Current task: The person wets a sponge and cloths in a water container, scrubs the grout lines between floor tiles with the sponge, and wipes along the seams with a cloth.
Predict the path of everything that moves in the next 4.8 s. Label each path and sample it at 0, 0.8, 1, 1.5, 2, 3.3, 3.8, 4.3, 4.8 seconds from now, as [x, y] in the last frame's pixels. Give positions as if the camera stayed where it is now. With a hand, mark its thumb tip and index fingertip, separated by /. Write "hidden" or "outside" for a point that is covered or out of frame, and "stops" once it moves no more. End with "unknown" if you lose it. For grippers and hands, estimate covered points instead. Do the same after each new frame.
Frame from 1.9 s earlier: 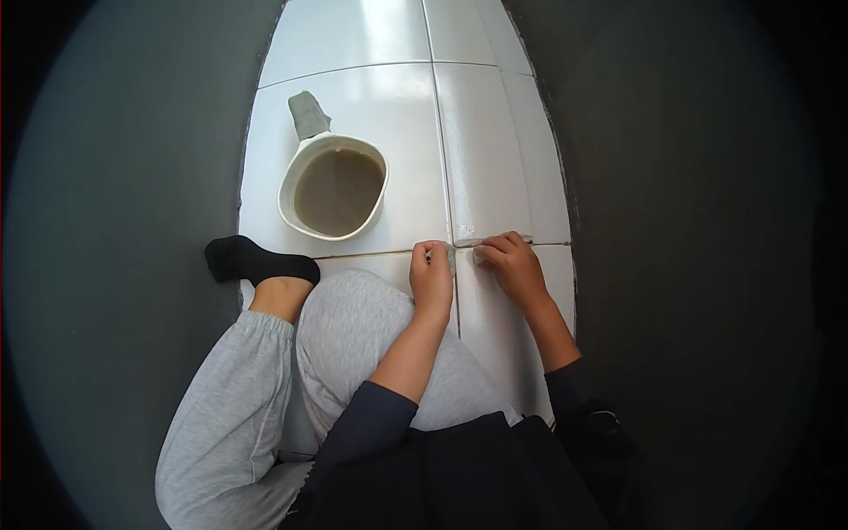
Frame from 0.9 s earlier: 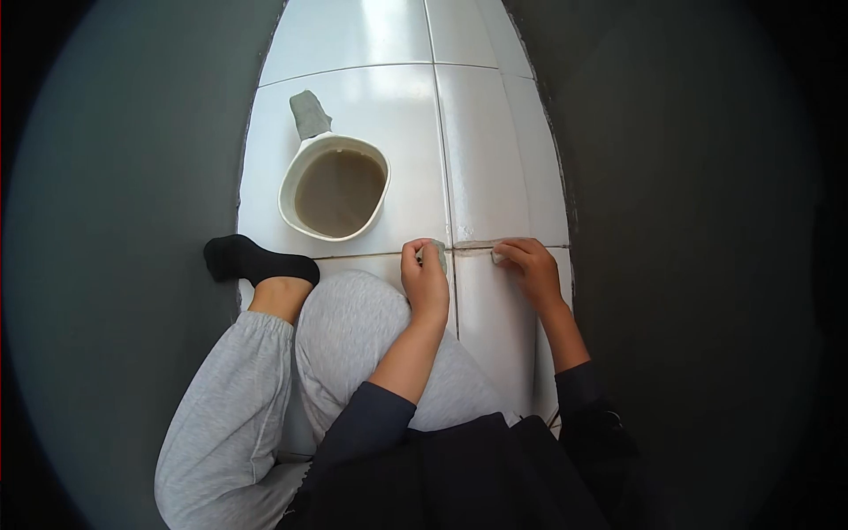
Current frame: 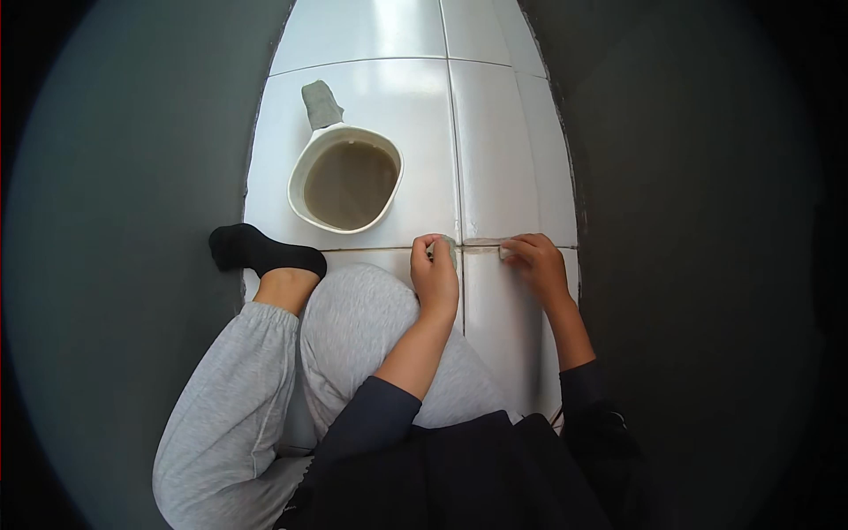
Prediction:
small white sponge: [505, 252] [507, 254] [522, 252] [514, 252] [499, 255] [517, 252] [524, 251] [509, 252] [494, 253]
left hand: [438, 239]/[441, 240] [443, 241]/[447, 244] [451, 242]/[455, 245] [455, 242]/[459, 248] [455, 242]/[458, 249] [434, 236]/[437, 238] stops
right hand: [510, 259]/[506, 245] [514, 258]/[510, 246] [526, 257]/[523, 244] [518, 257]/[517, 243] [504, 258]/[500, 245] [524, 258]/[518, 245] [527, 257]/[524, 244] [514, 259]/[511, 245] [501, 259]/[497, 247]

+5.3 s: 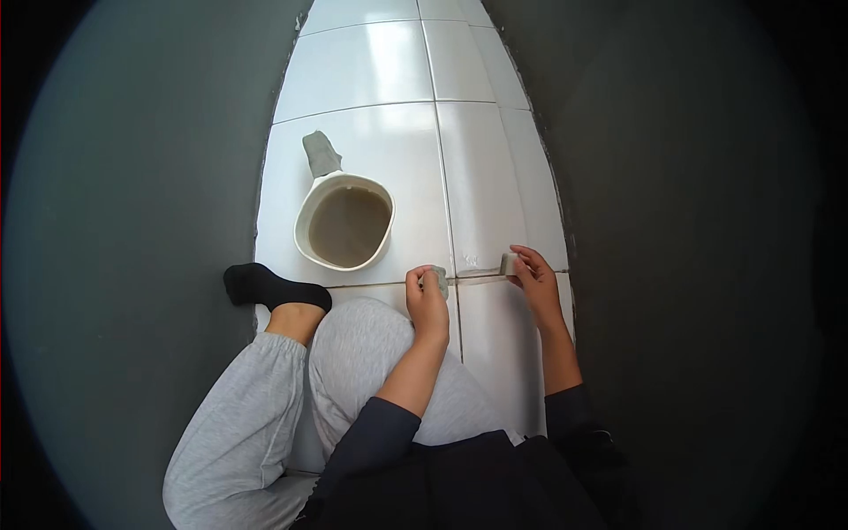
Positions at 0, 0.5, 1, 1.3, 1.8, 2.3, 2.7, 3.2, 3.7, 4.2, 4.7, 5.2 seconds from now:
small white sponge: [509, 264] [460, 253] [459, 245] [462, 266] [459, 266] [458, 258] [458, 266] [457, 271] [458, 274] [458, 286] [459, 285] [468, 284]
right hand: [514, 259]/[513, 246] [454, 261]/[459, 244] [453, 255]/[458, 236] [454, 272]/[459, 251] [454, 273]/[458, 254] [454, 264]/[457, 246] [454, 270]/[457, 251] [455, 277]/[456, 257] [460, 284]/[456, 265] [464, 289]/[458, 276] [464, 288]/[461, 277] [472, 286]/[470, 276]

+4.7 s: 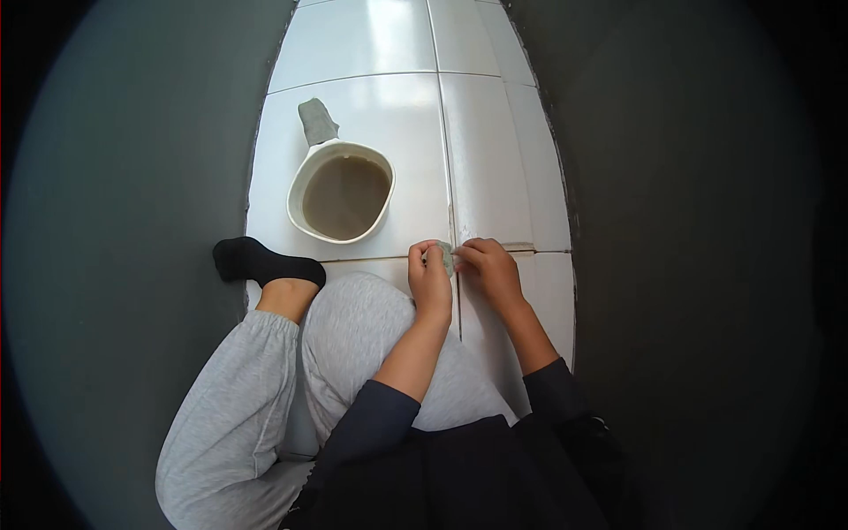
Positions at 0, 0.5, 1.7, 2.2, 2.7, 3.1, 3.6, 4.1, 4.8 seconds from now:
small white sponge: [460, 261] [470, 261] [550, 279] [533, 296] [530, 296] [531, 296] [531, 296] [542, 297] [551, 298]
grey-green wiping cloth: [445, 257] [445, 258] [423, 265] [451, 220] [466, 192] [455, 238] [465, 253] [485, 249] [549, 245]
left hand: [434, 246]/[438, 243] [435, 247]/[439, 244] [415, 252]/[406, 240] [451, 228]/[452, 204] [456, 196]/[468, 187] [443, 241]/[455, 227] [461, 265]/[463, 243] [482, 260]/[482, 244] [545, 251]/[548, 236]
right hand: [465, 264]/[463, 253] [474, 263]/[472, 252] [563, 274]/[556, 263] [552, 289]/[528, 275] [549, 288]/[527, 270] [550, 288]/[528, 270] [550, 287]/[526, 269] [558, 289]/[534, 271] [566, 290]/[549, 271]

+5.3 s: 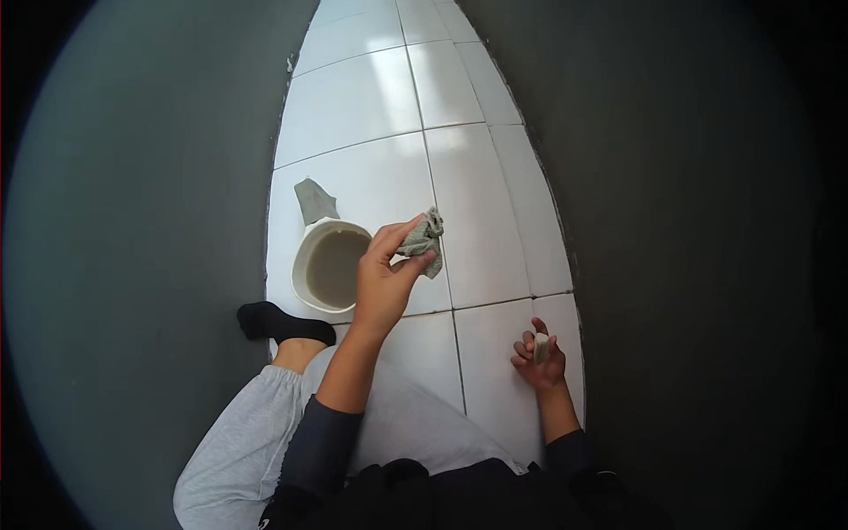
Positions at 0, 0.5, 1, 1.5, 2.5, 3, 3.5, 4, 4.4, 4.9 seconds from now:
small white sponge: [541, 347] [439, 326] hidden hidden hidden [348, 254] [345, 252] [343, 250] [413, 272] [449, 312]
grey-green wiping cloth: [424, 240] [339, 263] [336, 256] [338, 258] [343, 262] [341, 267] [333, 259] [325, 250] [345, 264] [445, 327]
left hand: [430, 254]/[426, 217] [327, 269]/[332, 241] [337, 259]/[326, 259] [328, 269]/[324, 241] [338, 271]/[336, 266] [333, 265]/[333, 260] [334, 248]/[337, 269] [324, 245]/[322, 249] [336, 250]/[333, 240] [396, 347]/[397, 347]
right hand: [556, 336]/[536, 318] [450, 312]/[434, 305] [345, 261]/[338, 243] [356, 257]/[353, 250] [355, 261]/[349, 248] [353, 255]/[350, 248] [347, 255]/[348, 249] [345, 254]/[340, 239] [394, 269]/[386, 250] [483, 319]/[480, 319]

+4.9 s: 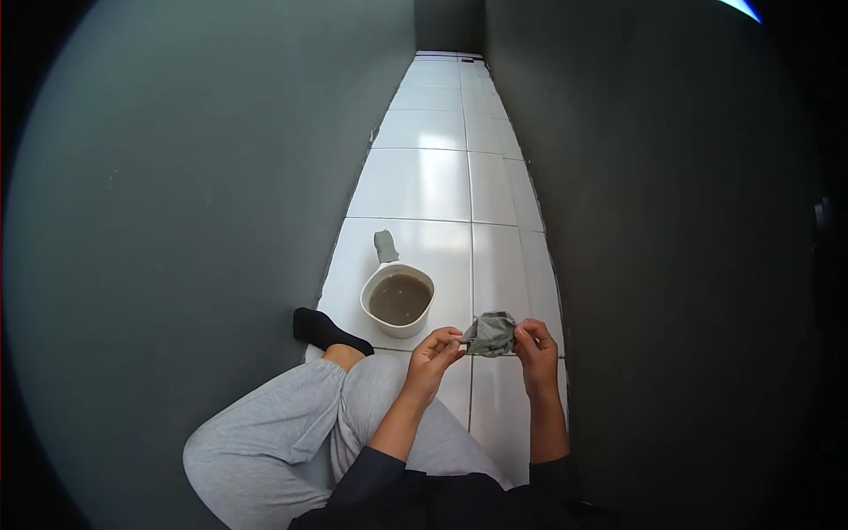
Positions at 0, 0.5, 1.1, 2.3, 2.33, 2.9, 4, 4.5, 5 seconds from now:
small white sponge: [498, 320] [531, 344] hidden hidden hidden hidden hidden [550, 365] [554, 363]
grey-green wiping cloth: [490, 334] [488, 376] [478, 378] [508, 390] [508, 389] [511, 386] [514, 381] [503, 381] [481, 390]
left hand: [455, 344]/[456, 343] [488, 388]/[483, 358] [470, 381]/[480, 377] [469, 371]/[470, 383] [469, 370]/[470, 383] [458, 364]/[458, 372] [464, 377]/[461, 351] [486, 395]/[476, 354] [477, 391]/[470, 371]
right hand: [515, 331]/[512, 334] [509, 360]/[507, 362] [493, 411]/[498, 385] [549, 377]/[549, 374] [549, 376]/[551, 374] [561, 368]/[553, 372] [563, 387]/[570, 361] [521, 385]/[528, 362] [504, 393]/[494, 389]

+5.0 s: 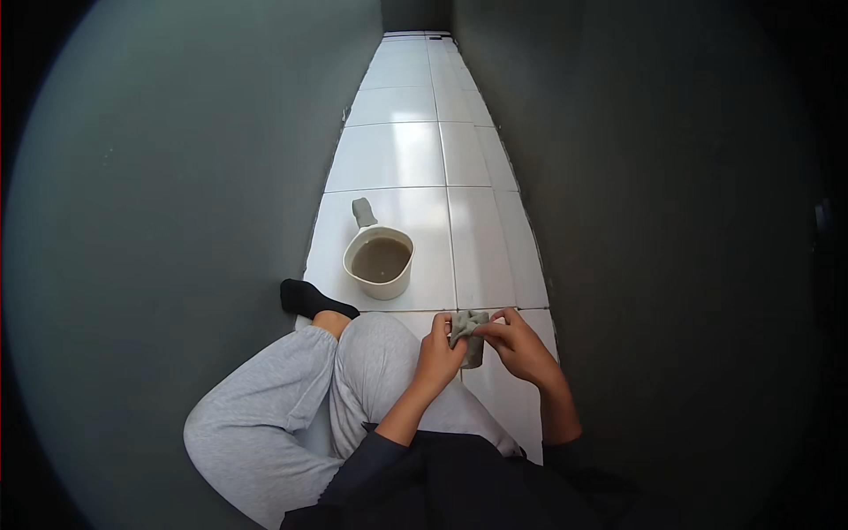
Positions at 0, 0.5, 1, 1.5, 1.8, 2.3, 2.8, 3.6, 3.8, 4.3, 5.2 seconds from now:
small white sponge: [536, 305] [539, 307] [536, 312] [552, 321] [534, 310] [495, 299] [480, 297] [481, 297] [483, 297] [478, 293] [459, 298]
grey-green wiping cloth: [468, 335] [453, 269] [457, 295] [524, 306] [467, 294] [446, 300] [446, 300] [443, 298] [441, 298] [442, 298] [436, 294]
left hand: [464, 337]/[455, 319] [444, 279]/[445, 267] [448, 302]/[452, 292] [515, 310]/[521, 302] [467, 290]/[468, 286] [447, 294]/[448, 290] [445, 294]/[446, 292] [440, 291]/[440, 290] [438, 291]/[438, 290] [439, 293]/[440, 290] [435, 286]/[433, 284]
right hand: [489, 334]/[479, 332] [541, 300]/[533, 295] [537, 306]/[530, 301] [558, 313]/[559, 307] [526, 306]/[529, 300] [501, 300]/[495, 289] [483, 302]/[481, 291] [485, 304]/[482, 296] [487, 304]/[484, 296] [478, 294]/[479, 283] [461, 302]/[457, 293]

